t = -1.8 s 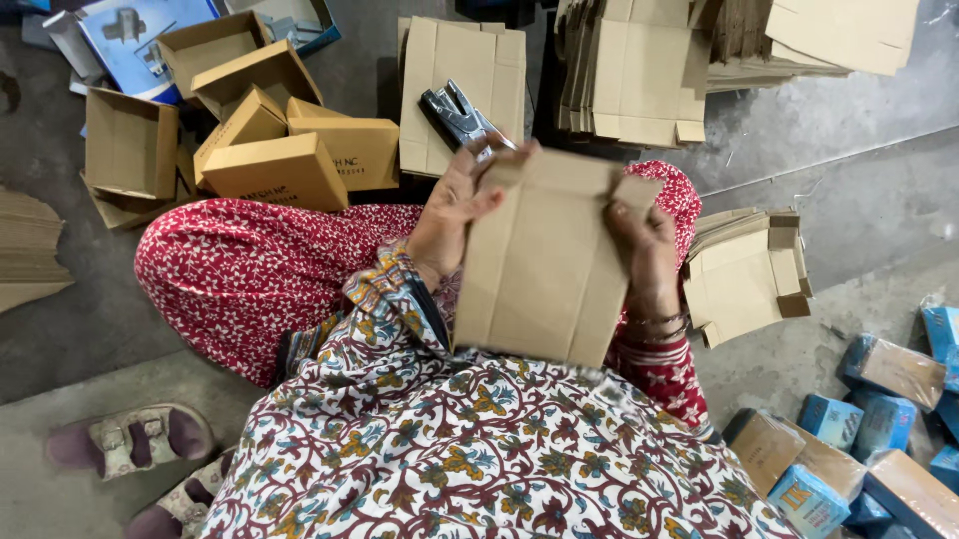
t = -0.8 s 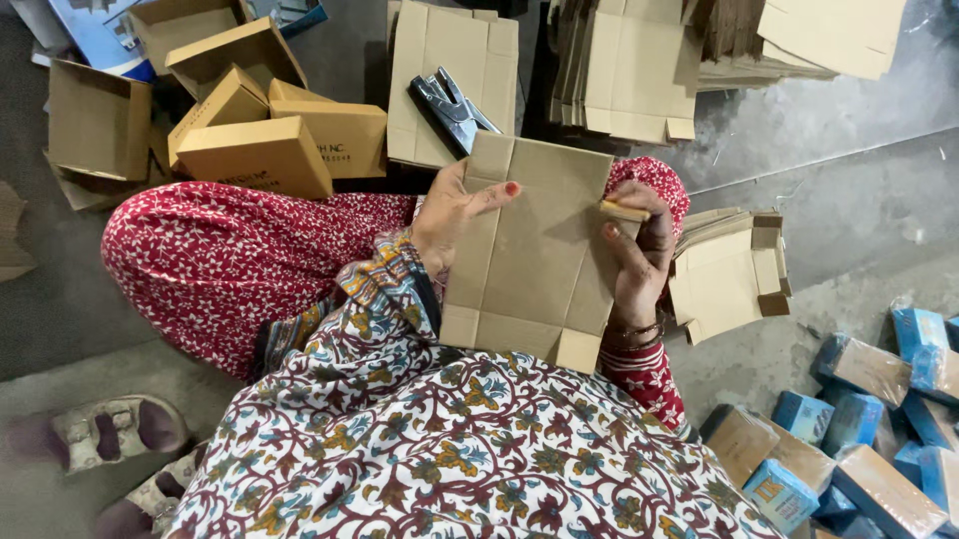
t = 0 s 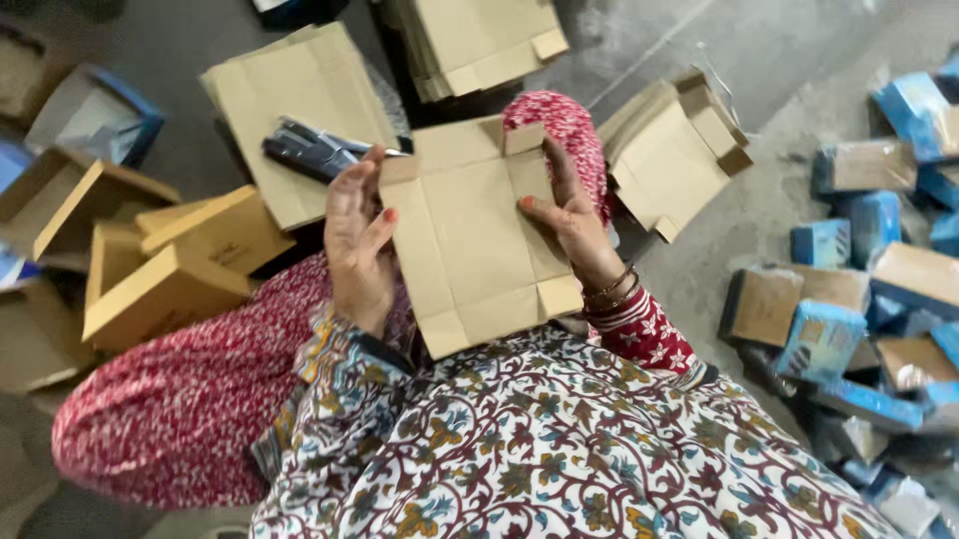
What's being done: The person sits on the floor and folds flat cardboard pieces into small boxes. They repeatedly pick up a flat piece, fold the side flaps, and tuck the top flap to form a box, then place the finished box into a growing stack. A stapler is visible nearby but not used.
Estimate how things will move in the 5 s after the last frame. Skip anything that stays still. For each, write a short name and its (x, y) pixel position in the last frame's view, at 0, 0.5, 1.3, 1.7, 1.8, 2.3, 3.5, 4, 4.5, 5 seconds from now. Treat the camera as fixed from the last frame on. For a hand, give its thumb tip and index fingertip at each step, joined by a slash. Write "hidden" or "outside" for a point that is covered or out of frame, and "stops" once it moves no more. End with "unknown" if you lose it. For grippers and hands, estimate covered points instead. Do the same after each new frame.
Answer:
flat brown cardboard box blank: (479, 232) (673, 155) (675, 142) (667, 161) stops
speckled brown cardboard box blank: outside outside outside outside outside outside (438, 173) (471, 249) (446, 221) (442, 199)
left hand: (392, 217)/(370, 181) (400, 202)/(398, 181) (394, 201)/(393, 181) (430, 205)/(433, 188) (429, 205)/(433, 190) (406, 192)/(408, 176) (366, 231)/(365, 208) (384, 246)/(358, 195) (359, 227)/(350, 194) (373, 229)/(326, 196)
right hand: (534, 199)/(552, 129) (701, 154)/(771, 132) (715, 148)/(776, 118) outside outside outside (480, 195)/(475, 131) (483, 215)/(459, 148) (469, 208)/(453, 178) (456, 226)/(453, 188)

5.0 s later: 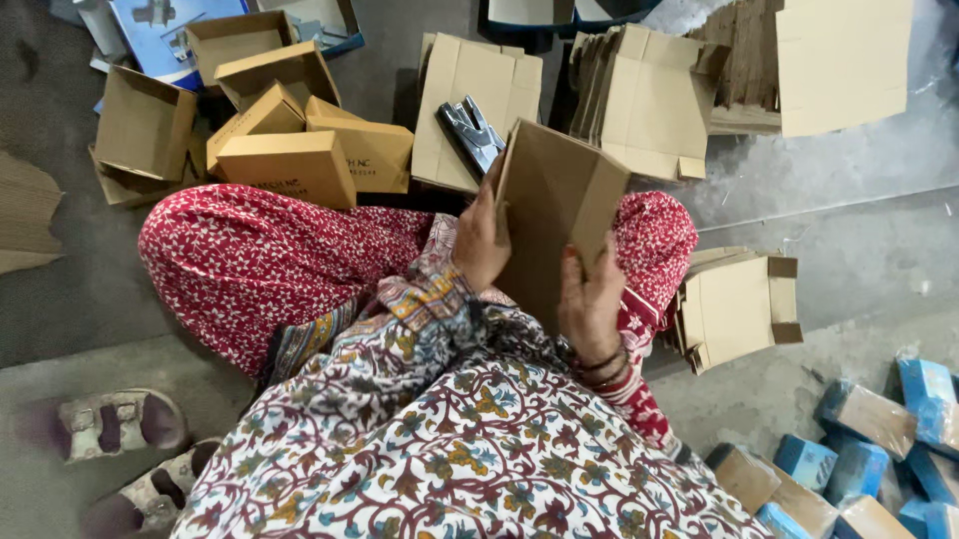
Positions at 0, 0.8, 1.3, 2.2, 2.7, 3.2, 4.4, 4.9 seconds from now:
speckled brown cardboard box blank: (551, 222) (537, 262) (534, 262) (562, 149) (560, 243) (540, 273) (746, 295) (723, 258)
left hand: (509, 205)/(498, 158) (509, 190)/(512, 179) (512, 198)/(506, 172) (515, 199)/(505, 151) (515, 194)/(507, 161) (498, 212)/(488, 214) (514, 190)/(522, 173) (506, 190)/(514, 177)
right hand: (580, 240)/(597, 211) (602, 238)/(619, 195) (616, 238)/(619, 229) (592, 239)/(608, 218) (632, 218)/(638, 179) (614, 216)/(619, 200) (789, 303)/(860, 312) (830, 76)/(812, 86)

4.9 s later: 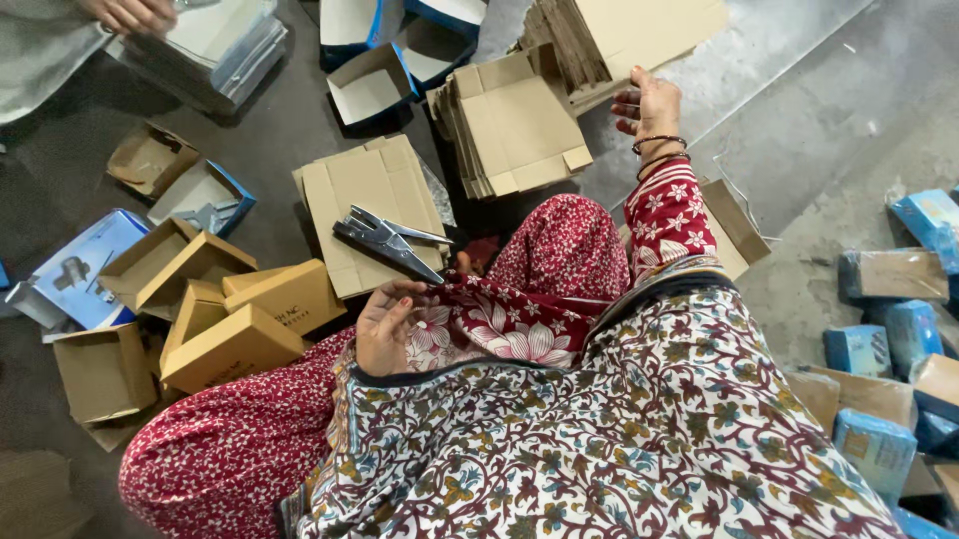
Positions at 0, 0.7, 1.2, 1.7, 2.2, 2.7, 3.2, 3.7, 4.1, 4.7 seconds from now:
bunch of flat cardboard blanks: (652, 30) outside outside (639, 17) (640, 46) (634, 28) (561, 56) (505, 128) (531, 110) (448, 180)
flat brown cardboard box blank: hidden hidden hidden hidden hidden hidden hidden hidden (532, 107) (511, 209)
left hand: (405, 300)/(408, 285) (414, 265)/(417, 253) (411, 248)/(415, 236) (420, 283)/(424, 270) (428, 299)/(431, 286) (439, 289)/(441, 277) (424, 279)/(424, 264) (470, 186)/(446, 165) (492, 148)/(478, 152) (456, 256)/(441, 217)
right hand: (630, 54)/(624, 65) outside outside (632, 67)/(665, 16) (650, 78)/(707, 52) (679, 39)/(694, 23) (627, 71)/(635, 47) (559, 142)/(562, 115) (569, 135)/(580, 96) (562, 224)/(560, 191)

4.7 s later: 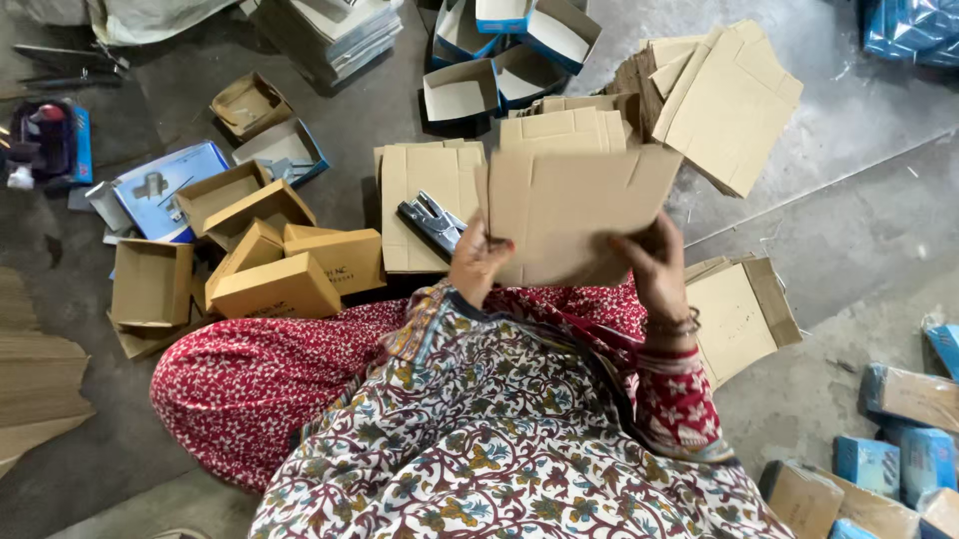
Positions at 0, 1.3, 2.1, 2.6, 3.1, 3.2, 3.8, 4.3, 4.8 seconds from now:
flat brown cardboard box blank: (577, 216) (582, 262) (545, 337) (588, 238) (550, 217) (510, 202) (527, 333) (551, 338) (538, 346)
left hand: (513, 246)/(509, 207) (510, 286)/(503, 245) (479, 300)/(469, 295) (455, 266)/(456, 201) (487, 270)/(463, 244) (451, 257)/(435, 241) (477, 263)/(476, 249) (492, 279)/(474, 292) (495, 267)/(493, 240)
right hand: (621, 240)/(628, 210) (604, 291)/(651, 248) (593, 291)/(595, 280) (646, 259)/(649, 244) (561, 313)/(561, 289) (544, 322)/(549, 296) (582, 284)/(578, 273) (596, 267)/(603, 262) (612, 287)/(606, 281)

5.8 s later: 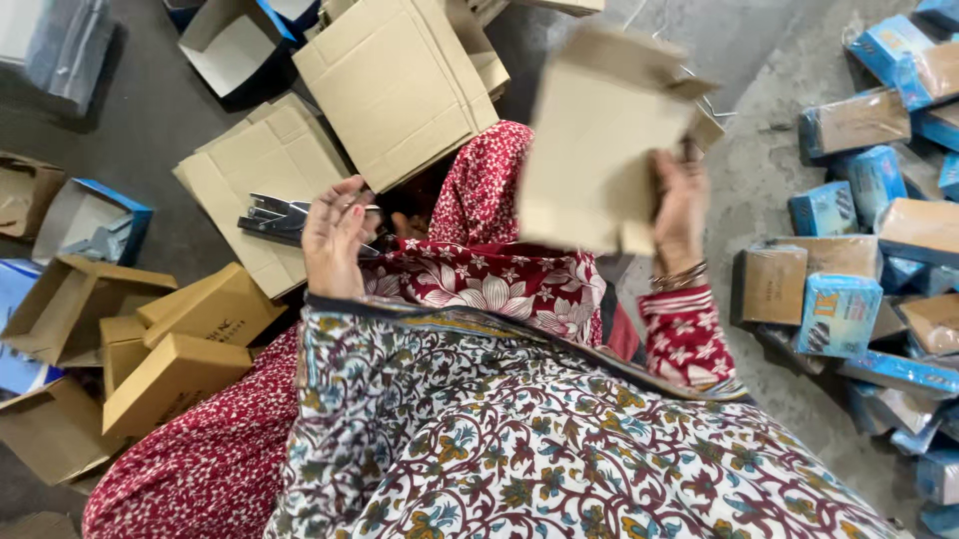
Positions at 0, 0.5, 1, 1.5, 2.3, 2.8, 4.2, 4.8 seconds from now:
flat brown cardboard box blank: (607, 142) (655, 138) (664, 142) stops
flat brown cardboard box blank: hidden hidden (399, 66) (391, 45) (482, 202) (401, 283) (393, 337) (424, 367)
left hand: (356, 210)/(346, 187) (376, 144)/(351, 112) (391, 120)/(327, 90) (373, 116)/(317, 81) (427, 223)/(385, 164) (334, 311)/(309, 237) (317, 307)/(326, 291) (328, 335)/(310, 343)
right hand: (656, 160)/(668, 127) (685, 141)/(726, 117) (512, 72)/(509, 33) (460, 56)/(455, 15) (560, 193)/(550, 135) (473, 259)/(452, 197) (460, 300)/(440, 235) (461, 235)/(458, 241)

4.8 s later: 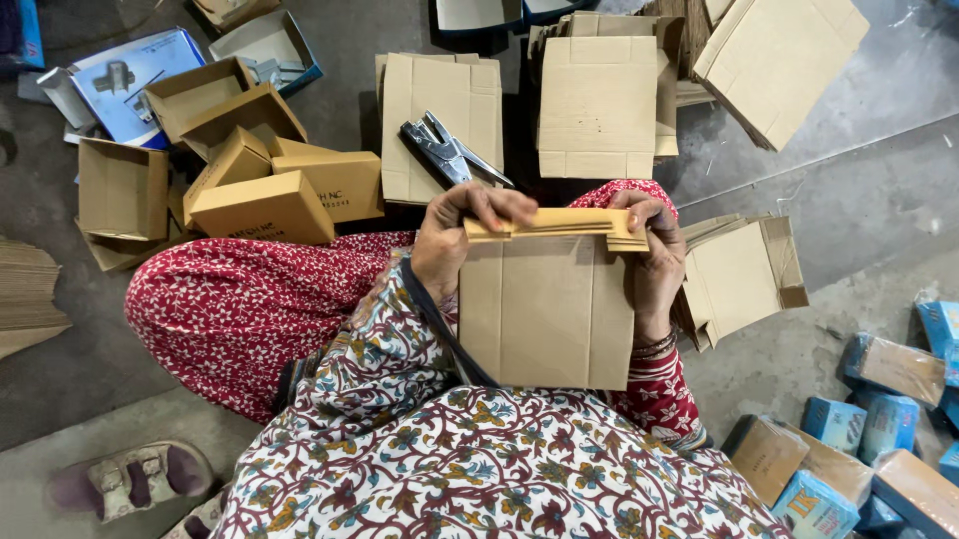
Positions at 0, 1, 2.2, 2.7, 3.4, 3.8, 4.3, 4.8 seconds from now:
flat brown cardboard box blank: (547, 299) (529, 168) (565, 285) (561, 297) (558, 285) (550, 286) (563, 283) (708, 241)
left hand: (502, 225)/(487, 222) (461, 188)/(459, 177) (522, 224)/(515, 210) (515, 198)/(525, 189) (516, 222)/(518, 206) (506, 226)/(520, 215) (551, 231)/(585, 220) (563, 170)/(565, 132)
right hand: (636, 220)/(634, 222) (617, 252)/(622, 217) (622, 235)/(641, 187) (607, 271)/(614, 256) (622, 222)/(633, 194) (617, 227)/(612, 223) (614, 245)/(603, 216) (735, 279)/(792, 249)

